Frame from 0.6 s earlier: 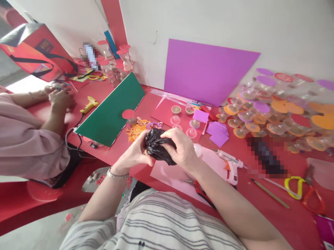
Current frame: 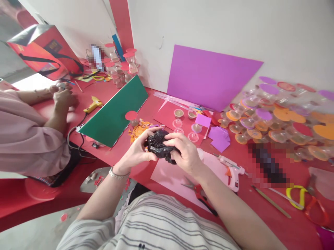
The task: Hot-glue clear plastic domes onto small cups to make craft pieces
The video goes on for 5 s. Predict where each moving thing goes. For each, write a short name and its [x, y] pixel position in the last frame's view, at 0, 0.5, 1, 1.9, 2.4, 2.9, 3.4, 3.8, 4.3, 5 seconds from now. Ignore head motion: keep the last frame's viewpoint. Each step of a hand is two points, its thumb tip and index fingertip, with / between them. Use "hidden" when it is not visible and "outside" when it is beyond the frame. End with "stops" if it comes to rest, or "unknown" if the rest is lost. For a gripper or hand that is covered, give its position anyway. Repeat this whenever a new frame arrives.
black plastic bag: [160, 144] [157, 146] [169, 147] [166, 137] [166, 135] [161, 134] [164, 134] [165, 135] [168, 135] [166, 137]
left hand: [162, 156]/[160, 138] [157, 146]/[157, 132] [158, 136]/[167, 131] [167, 147]/[165, 129] [167, 144]/[162, 129] [162, 141]/[159, 128] [167, 141]/[162, 128] [171, 144]/[163, 129] [172, 144]/[164, 130] [169, 147]/[165, 130]
right hand: [171, 147]/[161, 146] [173, 149]/[162, 147] [177, 138]/[179, 136] [172, 142]/[172, 139] [177, 142]/[170, 142] [175, 147]/[163, 140] [172, 143]/[165, 138] [174, 144]/[173, 140] [177, 141]/[173, 142] [175, 147]/[170, 147]

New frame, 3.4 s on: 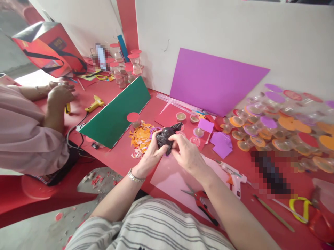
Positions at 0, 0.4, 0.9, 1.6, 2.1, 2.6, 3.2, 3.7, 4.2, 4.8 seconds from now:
black plastic bag: [166, 138] [168, 139] [170, 139] [168, 141] [168, 146] [170, 147] [173, 148] [174, 146] [172, 144] [174, 142]
left hand: [169, 145]/[165, 132] [173, 149]/[165, 132] [175, 149]/[166, 134] [171, 152]/[167, 134] [164, 146]/[170, 141] [159, 137]/[173, 145] [166, 139]/[176, 145] [172, 148]/[176, 149] [177, 152]/[174, 142] [180, 152]/[175, 143]
right hand: [174, 147]/[168, 143] [176, 148]/[175, 144] [179, 146]/[176, 146] [177, 152]/[172, 152] [202, 137]/[204, 136] [184, 149]/[179, 148] [184, 152]/[183, 155] [187, 149]/[183, 156] [182, 152]/[182, 148] [185, 150]/[182, 157]

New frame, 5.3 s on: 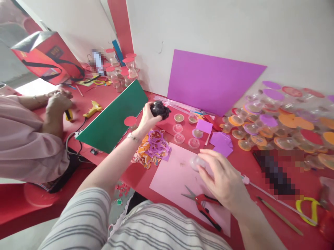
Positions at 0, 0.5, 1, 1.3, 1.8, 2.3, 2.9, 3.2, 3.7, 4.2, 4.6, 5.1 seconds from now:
black plastic bag: [161, 117] [156, 101] [155, 101] [154, 101] [154, 105] [159, 109] [162, 157] [162, 152] [162, 165] [167, 158] [166, 154] [169, 155]
right hand: [198, 164]/[196, 154] [238, 196]/[232, 192] [237, 188]/[231, 186] [235, 190]/[230, 189] [239, 193]/[235, 190] [205, 145]/[197, 139] [168, 158]/[166, 165] [169, 165]/[168, 165] [171, 166]/[175, 170] [172, 162]/[173, 157] [176, 161]/[174, 157] [176, 155]/[177, 159]

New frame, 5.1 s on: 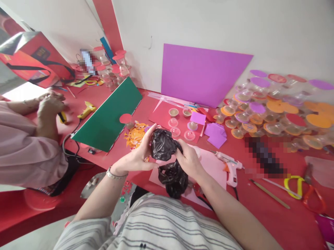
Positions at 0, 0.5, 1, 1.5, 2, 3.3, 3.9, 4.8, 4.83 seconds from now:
black plastic bag: [164, 147] [159, 154] [166, 141] [162, 150] [161, 159] [162, 140] [171, 146] [168, 134] [168, 133]
left hand: [162, 165]/[159, 126] [160, 158]/[165, 137] [154, 154]/[161, 131] [160, 161]/[155, 144] [150, 162]/[164, 150] [166, 148]/[158, 129] [162, 156]/[162, 130] [166, 142]/[160, 125] [166, 142]/[160, 125]
right hand: [171, 147]/[172, 151] [165, 159]/[163, 160] [171, 151]/[169, 155] [164, 157]/[161, 162] [168, 156]/[171, 160] [168, 152]/[165, 149] unknown

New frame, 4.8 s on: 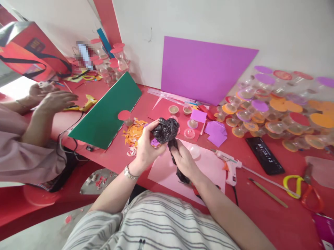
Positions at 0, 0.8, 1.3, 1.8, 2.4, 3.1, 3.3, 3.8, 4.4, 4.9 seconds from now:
black plastic bag: [167, 131] [161, 127] [165, 129] [167, 129] [169, 132] [162, 128] [162, 128] [174, 137] [173, 136] [176, 138]
left hand: [165, 140]/[159, 123] [164, 133]/[157, 131] [168, 138]/[154, 125] [169, 139]/[159, 126] [169, 142]/[162, 127] [168, 136]/[154, 119] [166, 136]/[154, 121] [173, 144]/[170, 128] [170, 145]/[170, 129] [170, 147]/[175, 130]
right hand: [170, 146]/[167, 146] [167, 153]/[163, 146] [174, 145]/[179, 148] [175, 146]/[168, 143] [174, 151]/[170, 150] [174, 146]/[177, 147] [182, 145]/[178, 144] [177, 145]/[177, 141] [179, 141]/[176, 142] [180, 142]/[181, 140]

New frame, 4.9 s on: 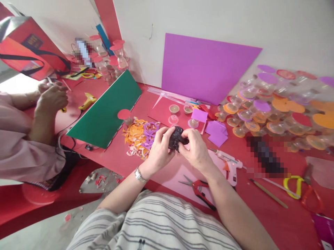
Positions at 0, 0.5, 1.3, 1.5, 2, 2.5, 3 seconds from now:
left hand: [170, 146]/[176, 129] [173, 149]/[177, 132] [178, 147]/[173, 129] [179, 148]/[175, 131] [179, 149]/[179, 134] [174, 146]/[175, 133] [175, 152]/[179, 136]
right hand: [181, 142]/[181, 140] [185, 139]/[182, 137] [183, 143]/[177, 138] [183, 143]/[182, 139] [190, 142]/[190, 139] [188, 145]/[185, 138] [192, 143]/[191, 143]

